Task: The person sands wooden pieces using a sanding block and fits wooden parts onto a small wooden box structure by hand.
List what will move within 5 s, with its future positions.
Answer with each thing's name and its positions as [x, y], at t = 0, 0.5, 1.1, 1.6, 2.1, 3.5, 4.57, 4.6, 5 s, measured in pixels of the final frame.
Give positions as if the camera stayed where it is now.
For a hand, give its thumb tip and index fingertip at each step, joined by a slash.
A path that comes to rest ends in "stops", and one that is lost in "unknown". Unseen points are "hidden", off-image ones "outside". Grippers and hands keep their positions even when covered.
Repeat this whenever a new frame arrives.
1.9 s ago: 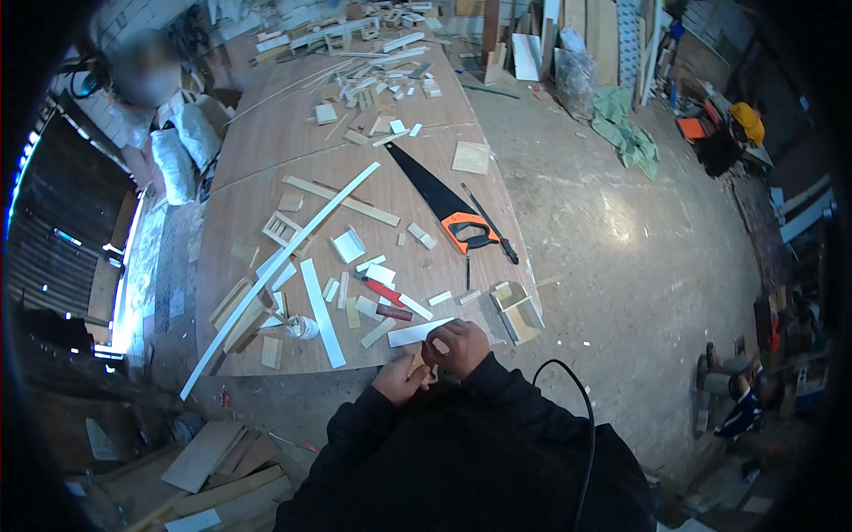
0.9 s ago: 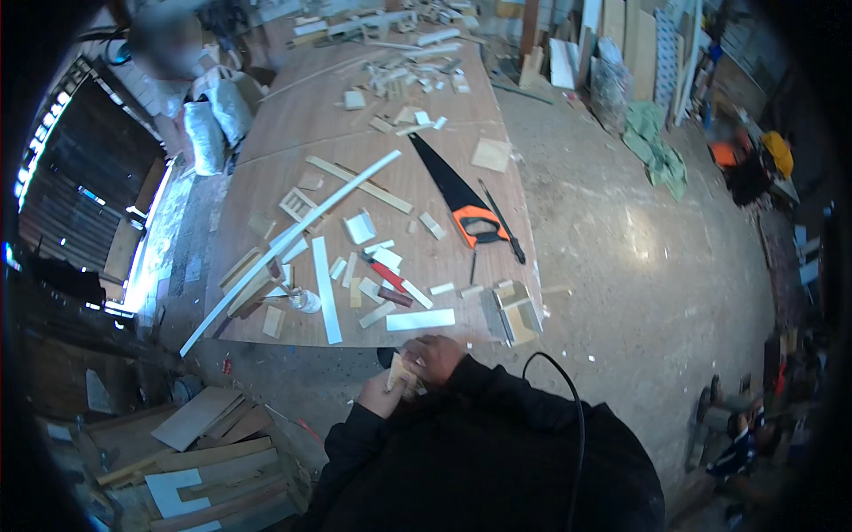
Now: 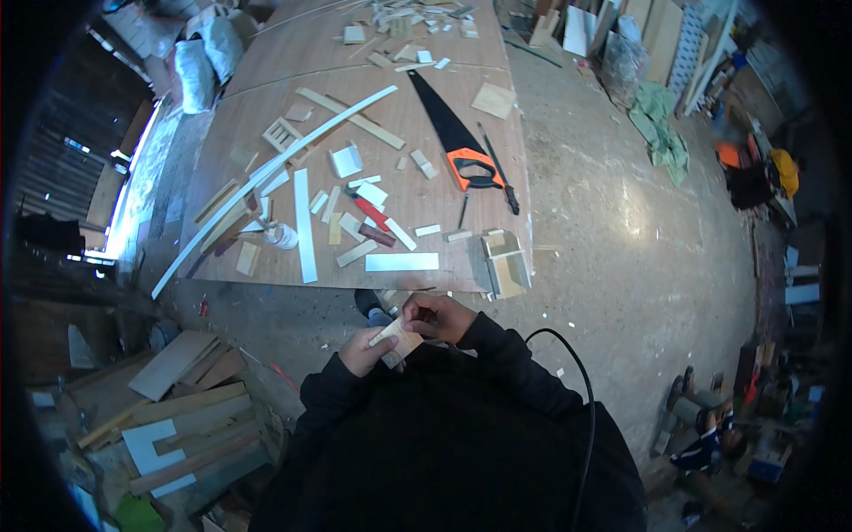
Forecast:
small square wooden sanding block: [391, 340] [383, 343] [393, 323] [397, 320] [391, 323] [361, 254] [339, 261] [340, 263] hidden
thin rectangular wooden panel: [409, 342] [400, 341] [408, 325] [409, 322] [402, 327] [375, 272] [411, 271] [412, 271] [419, 276]
left hand: [394, 338]/[403, 346] [385, 339]/[393, 345] [391, 323]/[401, 330] [398, 320]/[405, 313] [392, 326]/[398, 325] [360, 272]/[358, 245] [345, 277]/[336, 255] [345, 278]/[336, 258] [355, 250]/[357, 237]
right hand: [409, 328]/[411, 322] [401, 328]/[399, 323] [408, 316]/[405, 308] [411, 307]/[411, 301] [401, 312]/[401, 304] [383, 277]/[389, 265] [414, 285]/[410, 265] [413, 285]/[410, 265] [418, 288]/[416, 269]

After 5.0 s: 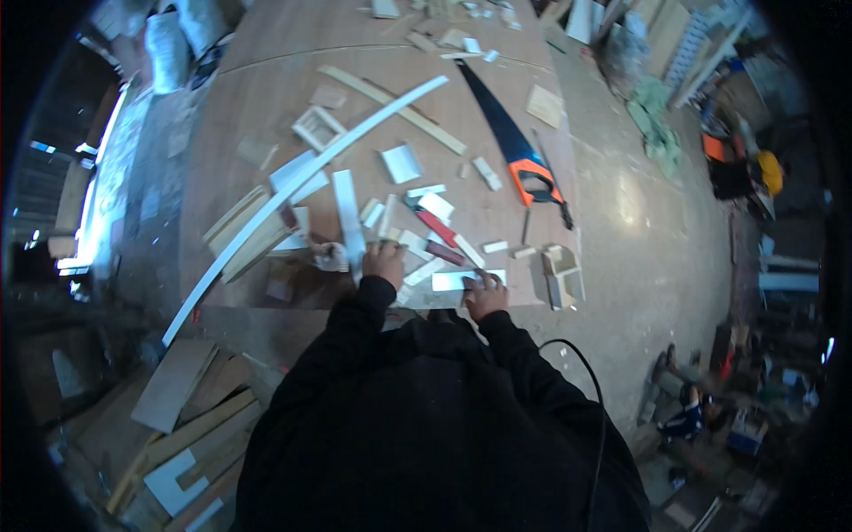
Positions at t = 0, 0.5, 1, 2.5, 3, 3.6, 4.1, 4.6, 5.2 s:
thin rectangular wooden panel: [469, 287] [471, 285] [399, 278] [550, 257] [548, 260] [547, 264] [548, 264] stops
left hand: [400, 265]/[402, 250] [400, 254]/[393, 235] [396, 259]/[383, 249] [526, 269]/[522, 252] [529, 264]/[527, 261] [528, 268]/[524, 267] [532, 268]/[526, 267] [532, 272]/[526, 270] [525, 275]/[521, 273]
right hand: [469, 299]/[465, 280] [465, 297]/[469, 277] [412, 295]/[398, 285] [568, 261]/[566, 257] [563, 256]/[561, 253] [565, 259]/[565, 256] [565, 260]/[565, 257] [565, 262]/[566, 259] [574, 261]/[571, 256]

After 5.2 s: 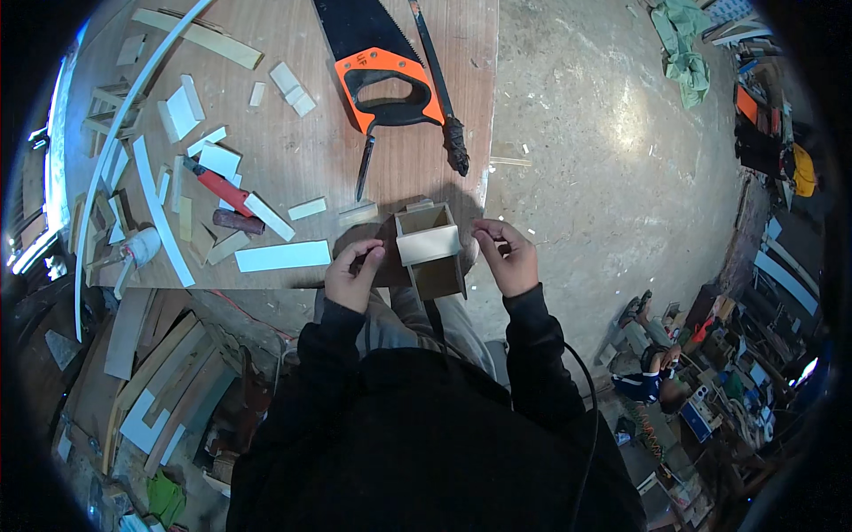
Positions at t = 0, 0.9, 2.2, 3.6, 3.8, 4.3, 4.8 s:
thin rectangular wooden panel: [429, 245] [428, 263] [428, 266] [311, 305] [255, 302] [278, 233] [272, 264]
left hand: [380, 251]/[379, 244] [389, 274]/[384, 269] [396, 279]/[390, 273] [266, 312]/[267, 295] [213, 307]/[219, 286] [193, 315]/[191, 289] [203, 316]/[205, 301]
right hand: [482, 235]/[481, 224] [461, 256]/[468, 242] [456, 260]/[466, 249] [353, 339]/[370, 317] [285, 341]/[286, 304] [283, 245]/[295, 230] [287, 255]/[297, 243]

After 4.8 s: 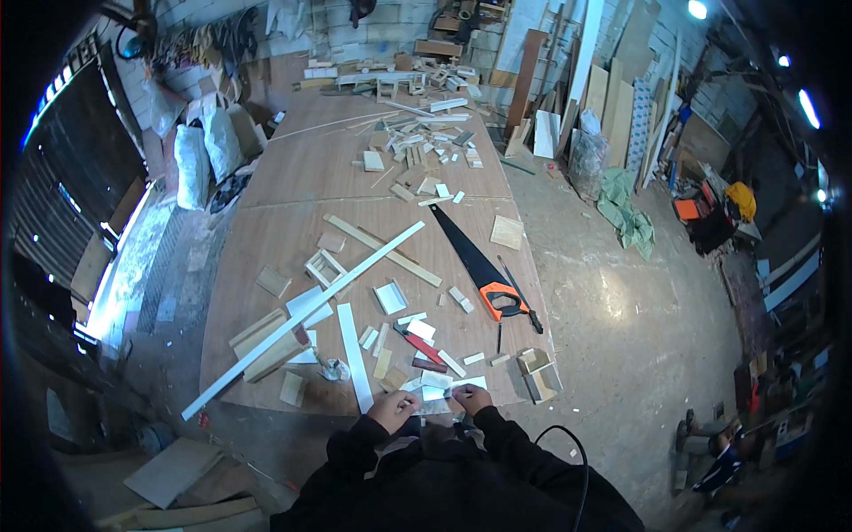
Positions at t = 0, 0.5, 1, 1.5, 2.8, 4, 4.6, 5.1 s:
thin rectangular wooden panel: [435, 406] [485, 425] [588, 475] hidden hidden hidden hidden hidden
left hand: [415, 406]/[415, 400] [476, 425]/[471, 424] [583, 460]/[577, 457] [604, 424]/[600, 424] [666, 292]/[660, 293] [556, 183]/[552, 185] [542, 172]/[538, 174] [511, 164]/[506, 168]
right hand: [453, 392]/[456, 388] [501, 430]/[498, 427] [601, 465]/[597, 467] [629, 433]/[622, 426] [673, 298]/[662, 279] [598, 179]/[586, 174] [558, 162]/[547, 160] [525, 132]/[515, 132]

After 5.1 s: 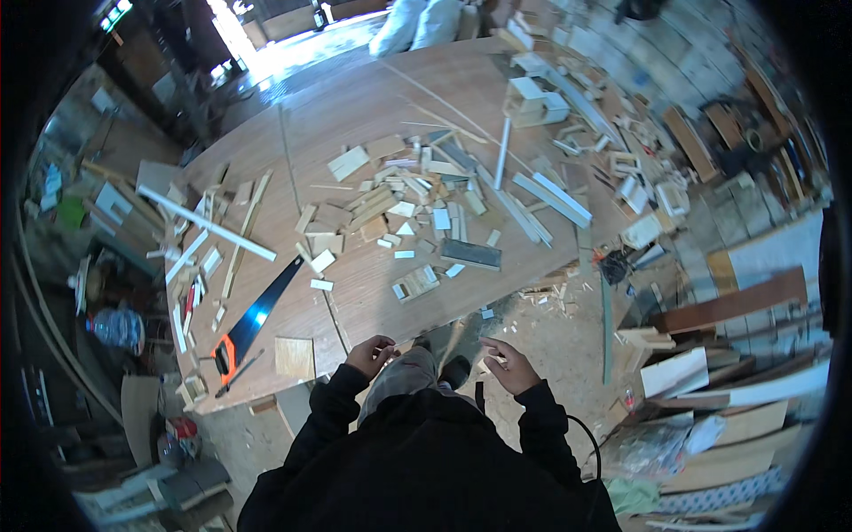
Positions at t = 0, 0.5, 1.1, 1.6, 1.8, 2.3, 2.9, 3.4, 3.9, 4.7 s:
thin rectangular wooden panel: hidden [454, 322] [444, 291] [440, 294] [441, 286] hidden hidden hidden hidden hidden
slatted wooden pallet-like piece: [371, 207] [371, 207] [375, 210] [386, 207] [406, 214] [414, 250] [411, 255] [417, 259] [428, 259] [438, 274]
left hand: [392, 348]/[390, 343] [377, 289]/[374, 286] [367, 227]/[362, 211] [386, 234]/[370, 218] [412, 245]/[394, 220] [412, 265]/[406, 258] [383, 263]/[378, 264] [379, 262]/[380, 261] [392, 266]/[376, 249] [434, 272]/[427, 274]
right hand: [486, 361]/[484, 340] [458, 315]/[454, 296] [453, 291]/[452, 280] [446, 284]/[447, 275] [437, 278]/[441, 258] [427, 262]/[429, 263] [423, 261]/[426, 259] [429, 261]/[431, 261] [439, 262]/[440, 262] [451, 265]/[452, 263]

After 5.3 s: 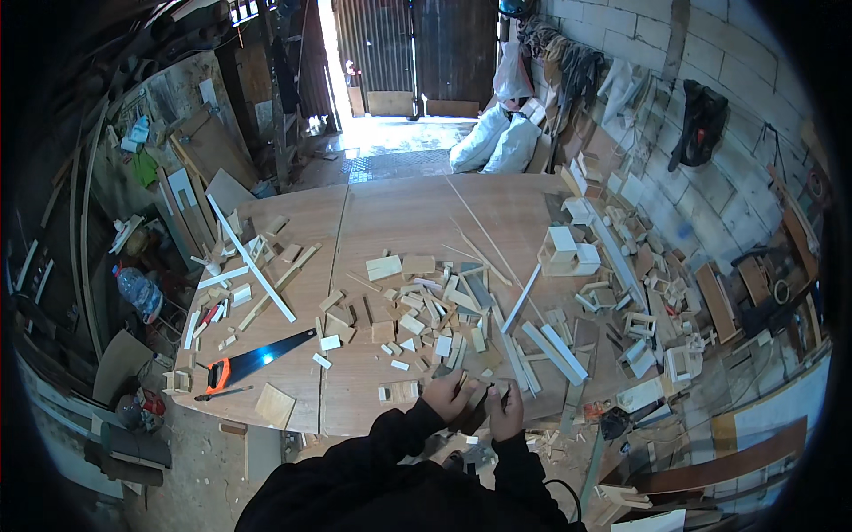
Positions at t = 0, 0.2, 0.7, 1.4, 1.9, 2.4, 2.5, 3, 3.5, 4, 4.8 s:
slatted wooden pallet-like piece: [470, 406] [492, 412] [500, 421] [486, 440] [484, 425] [458, 422] [451, 418] [437, 407] [425, 403] [436, 394] [504, 366]
left hand: [476, 386]/[464, 381] [502, 394]/[490, 384] [487, 403]/[494, 408] [479, 442]/[480, 444] [460, 438]/[475, 430] [440, 432]/[458, 426] [433, 430]/[455, 424] [427, 424]/[447, 418] [423, 419]/[446, 409] [427, 409]/[445, 393] [482, 386]/[491, 372]
right hand: [491, 388]/[493, 381] [513, 393]/[520, 376] [534, 396]/[532, 379] [499, 418]/[490, 400] [503, 409]/[506, 386] [477, 403]/[482, 383] [469, 400]/[473, 381] [447, 389]/[452, 371] [432, 383]/[437, 367] [441, 370]/[445, 350] [520, 332]/[516, 316]

